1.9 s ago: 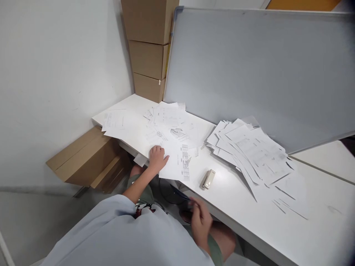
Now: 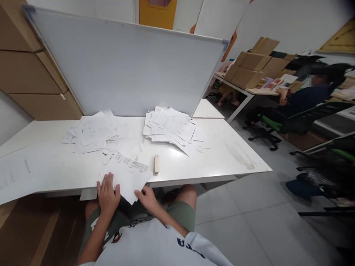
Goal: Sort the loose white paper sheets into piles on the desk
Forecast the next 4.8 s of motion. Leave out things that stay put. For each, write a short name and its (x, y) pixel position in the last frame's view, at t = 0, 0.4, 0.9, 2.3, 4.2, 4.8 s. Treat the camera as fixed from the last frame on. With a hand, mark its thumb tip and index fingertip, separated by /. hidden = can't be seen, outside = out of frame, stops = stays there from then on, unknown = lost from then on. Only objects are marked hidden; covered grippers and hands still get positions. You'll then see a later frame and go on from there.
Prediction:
white sheets with printed tables: (126, 176) (114, 166) (117, 167) (167, 192) (173, 123) (173, 123)
left hand: (118, 183)/(113, 173) (99, 165)/(81, 151) (99, 166)/(91, 164) (142, 189)/(143, 181) (110, 166)/(103, 160) (109, 167)/(102, 161)
right hand: (133, 189)/(134, 192) (134, 174)/(129, 168) (140, 172)/(139, 167) (181, 190)/(180, 186) unknown

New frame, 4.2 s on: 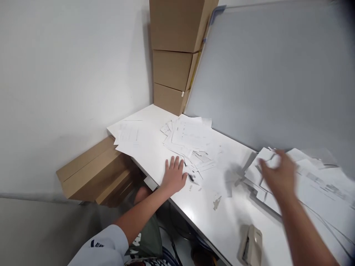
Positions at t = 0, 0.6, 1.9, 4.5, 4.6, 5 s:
white printed form sheets: hidden (203, 167) (200, 164) (170, 183) (172, 186) (188, 206)
left hand: (187, 173)/(183, 160) (186, 174)/(182, 161) (182, 170)/(179, 159) (152, 177)/(154, 175) (152, 177)/(154, 175) (167, 190)/(164, 188)

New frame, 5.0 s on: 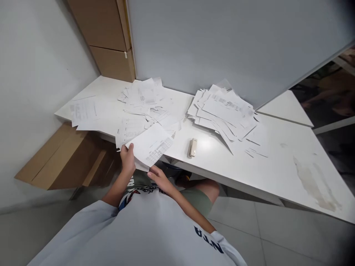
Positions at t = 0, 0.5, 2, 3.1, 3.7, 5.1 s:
white printed form sheets: (150, 146) (147, 148) (140, 130) (135, 118) (145, 124) (188, 163)
left hand: (133, 143)/(132, 145) (129, 149)/(127, 150) (127, 124)/(129, 116) unknown
right hand: (147, 174)/(141, 163) (145, 178)/(139, 165) (165, 134)/(171, 122) (165, 124)/(163, 125) (164, 132)/(163, 130) (207, 166)/(206, 166)

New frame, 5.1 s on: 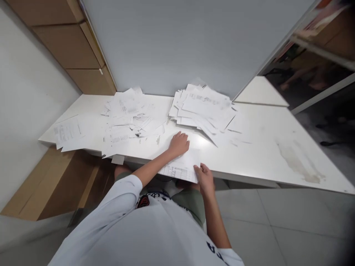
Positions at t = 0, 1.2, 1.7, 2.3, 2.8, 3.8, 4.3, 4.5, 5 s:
white printed form sheets: (182, 165) hidden (203, 110) stops
white sheets with faint text: (70, 133) (70, 133) (60, 141) (79, 143) (72, 147) (136, 144) (131, 142) (135, 147) (155, 168)
left hand: (187, 142)/(187, 138) (95, 171)/(101, 167) (82, 152)/(83, 144) (84, 160)/(89, 153) (76, 158)/(78, 159) (125, 146)/(119, 139) (121, 145)/(119, 139) (122, 147)/(120, 141) (140, 162)/(134, 152)

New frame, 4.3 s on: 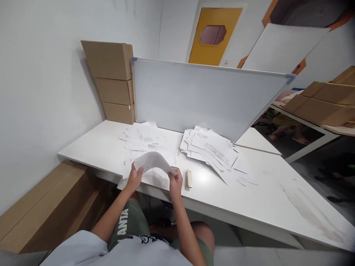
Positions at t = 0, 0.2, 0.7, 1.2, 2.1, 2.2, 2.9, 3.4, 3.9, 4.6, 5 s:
white sheets with faint text: (154, 164) (154, 170) (173, 193) (195, 198) (201, 195) (204, 197) (216, 145) (213, 145) stops
white sheets with oval stamps: hidden hidden hidden hidden hidden hidden hidden hidden (157, 151) (157, 154) (153, 168)
left hand: (142, 167)/(140, 160) (142, 168)/(139, 162) (156, 187)/(150, 175) (173, 194)/(173, 182) (202, 177)/(205, 175) (201, 177)/(204, 174) (197, 177)/(196, 169) (150, 154)/(146, 147) (146, 151)/(147, 152) (146, 149)/(145, 155) (147, 175)/(146, 166)
right hand: (169, 172)/(169, 173) (168, 176)/(170, 173) (191, 207)/(193, 202) (214, 216)/(217, 211) (218, 210)/(220, 203) (224, 213)/(226, 206) (231, 154)/(240, 150) (221, 188)/(227, 183) (220, 187)/(225, 182) (211, 188)/(214, 178) (162, 165)/(165, 160)

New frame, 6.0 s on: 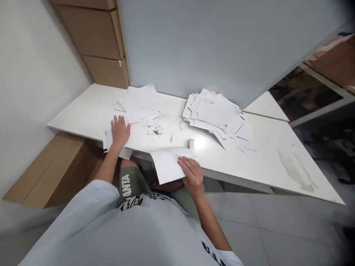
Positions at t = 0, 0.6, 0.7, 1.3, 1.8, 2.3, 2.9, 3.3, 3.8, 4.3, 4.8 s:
white sheets with oval stamps: (173, 163) (183, 175) (183, 168) (158, 142) (159, 144) (189, 171) (195, 160) (193, 154) (202, 141) (210, 129) (217, 117)
left hand: (132, 127)/(126, 121) (158, 149)/(166, 149) (157, 148)/(159, 141) (145, 134)/(144, 125) (142, 137)/(142, 134) (168, 154)/(168, 142) (203, 155)/(206, 143) (203, 156)/(205, 146) (175, 154)/(180, 151) (129, 177)/(123, 171) (114, 154)/(116, 157)
right hand: (188, 173)/(177, 162) (200, 171)/(190, 169) (202, 162)/(195, 153) (175, 146)/(177, 144) (176, 152)/(174, 151) (204, 183)/(204, 181) (205, 167)/(204, 164) (205, 165)/(202, 163) unknown

